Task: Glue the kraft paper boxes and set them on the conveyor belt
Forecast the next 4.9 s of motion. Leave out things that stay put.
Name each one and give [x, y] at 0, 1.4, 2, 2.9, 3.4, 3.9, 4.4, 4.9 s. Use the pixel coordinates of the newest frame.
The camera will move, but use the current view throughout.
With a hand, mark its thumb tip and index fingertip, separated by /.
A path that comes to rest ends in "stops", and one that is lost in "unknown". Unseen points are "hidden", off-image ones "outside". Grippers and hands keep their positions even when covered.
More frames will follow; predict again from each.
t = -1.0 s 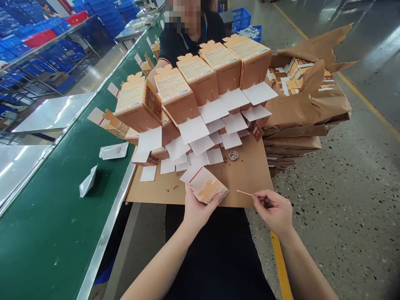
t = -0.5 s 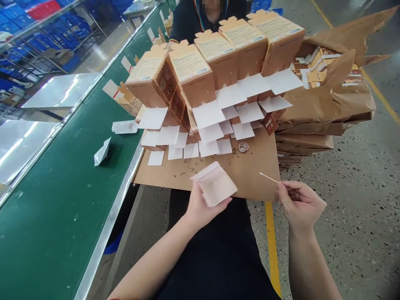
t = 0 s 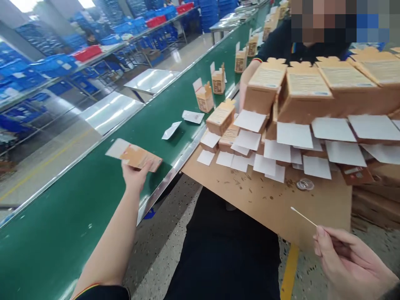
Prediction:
kraft paper box: [139, 158] [194, 112] stops
kraft paper box: [221, 118] [191, 114] [245, 181] [259, 190] [241, 189] [145, 150] [154, 134] [154, 134]
kraft paper box: [229, 138] [229, 138] [229, 138] [229, 138] [229, 138] [229, 138] [229, 138] [237, 158]
cotton swab: [305, 217] [328, 195] [322, 192] [296, 212] [308, 217] [300, 208] [310, 207] [327, 210]
left hand: [155, 159]/[135, 156] [195, 123]/[187, 117] [253, 192]/[239, 180] [262, 202]/[244, 181] [253, 202]/[235, 185] [157, 156]/[140, 153] [146, 154]/[136, 151] unknown
right hand: [307, 225]/[315, 227] [337, 199]/[332, 206] [329, 197]/[323, 200] [305, 216]/[299, 222] [320, 222]/[312, 226] [311, 212]/[310, 219] [317, 211]/[319, 220] [343, 216]/[335, 220]

